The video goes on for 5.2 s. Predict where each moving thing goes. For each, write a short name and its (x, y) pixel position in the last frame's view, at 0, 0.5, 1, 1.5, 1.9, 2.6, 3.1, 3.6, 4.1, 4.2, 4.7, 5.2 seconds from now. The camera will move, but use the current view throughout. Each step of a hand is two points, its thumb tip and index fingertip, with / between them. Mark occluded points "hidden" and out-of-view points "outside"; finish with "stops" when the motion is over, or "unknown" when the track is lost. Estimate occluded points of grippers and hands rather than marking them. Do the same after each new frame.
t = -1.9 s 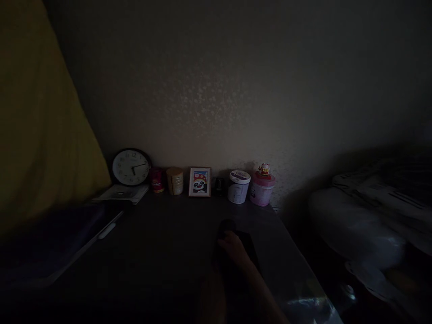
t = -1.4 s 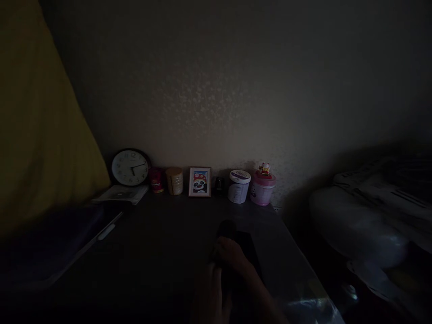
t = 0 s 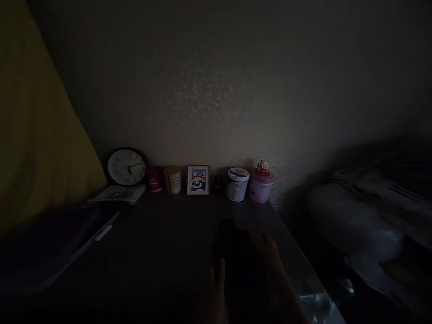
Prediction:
black folding umbrella: (235, 255) (234, 256) (228, 254) (229, 256) (229, 256) (227, 255) (227, 253) (227, 254) (229, 258) (229, 258) (229, 257) (225, 255)
left hand: (212, 295)/(222, 261) (216, 291)/(222, 260) (228, 290)/(222, 269) (227, 288)/(221, 270) (226, 287)/(220, 271) (225, 287)/(220, 271) (225, 288)/(218, 270) (214, 295)/(212, 263) stops
right hand: (255, 233)/(253, 232) (249, 250)/(247, 244) (228, 241)/(230, 232) (219, 244)/(219, 232) (216, 245)/(209, 246) (223, 228)/(216, 225) (223, 236)/(217, 231) (237, 243)/(235, 235) (247, 244)/(240, 242) (246, 245)/(239, 243) (240, 245)/(234, 238) (233, 243)/(232, 233)

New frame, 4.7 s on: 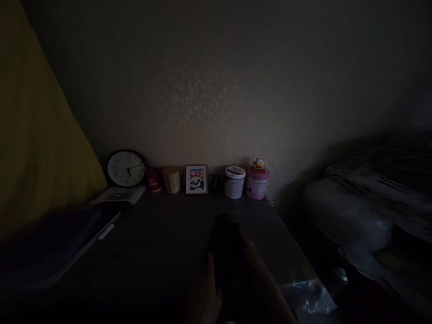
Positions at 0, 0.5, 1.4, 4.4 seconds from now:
left hand: (214, 285)/(210, 255) (214, 284)/(208, 255) (213, 290)/(205, 253) (220, 279)/(209, 266)
right hand: (237, 239)/(231, 233) (231, 237)/(229, 228) (206, 246)/(198, 240) (253, 238)/(253, 240)

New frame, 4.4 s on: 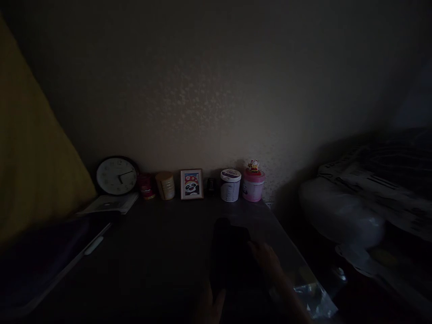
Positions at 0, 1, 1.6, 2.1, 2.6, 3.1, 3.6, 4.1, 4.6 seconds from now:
left hand: (219, 289)/(207, 275) (221, 292)/(215, 280) (223, 285)/(216, 271) (223, 286)/(215, 274) (222, 286)/(212, 265) (220, 287)/(208, 259) (222, 286)/(209, 259) (222, 284)/(214, 270) unknown
right hand: (251, 243)/(251, 244) (216, 236)/(214, 236) (214, 243)/(209, 244) (213, 239)/(210, 244) (238, 223)/(234, 220) (245, 238)/(242, 237) (226, 241)/(227, 231) (211, 247)/(210, 243) (208, 248)/(207, 252)

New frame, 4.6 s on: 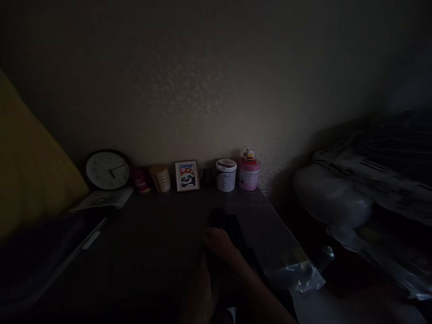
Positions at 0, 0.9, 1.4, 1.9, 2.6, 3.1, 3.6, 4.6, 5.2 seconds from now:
right hand: (206, 235)/(205, 239) (210, 233)/(205, 236) (217, 209)/(213, 209) (238, 218)/(233, 219) (231, 227)/(224, 222) (230, 226)/(224, 219) (224, 227)/(218, 220) (205, 236)/(199, 236) (209, 211)/(207, 213)

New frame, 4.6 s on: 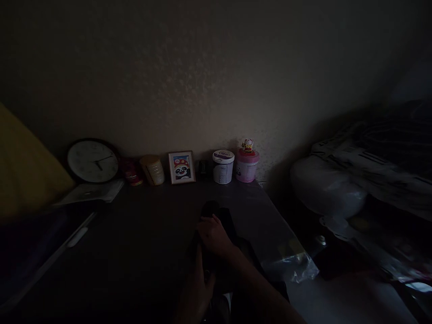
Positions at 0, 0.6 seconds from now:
right hand: (201, 231)/(195, 231) (206, 204)/(203, 206)

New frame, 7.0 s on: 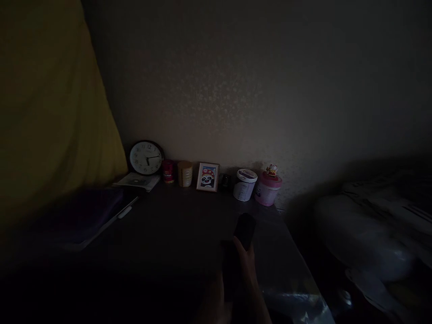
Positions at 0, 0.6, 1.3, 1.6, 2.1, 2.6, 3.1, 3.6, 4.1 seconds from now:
right hand: (236, 237)/(240, 234) (235, 238)/(240, 235) (236, 247)/(230, 237) (239, 247)/(235, 247) (234, 244)/(230, 245) (225, 242)/(221, 234) (231, 236)/(226, 234) (232, 248)/(220, 246) (228, 244)/(217, 237)

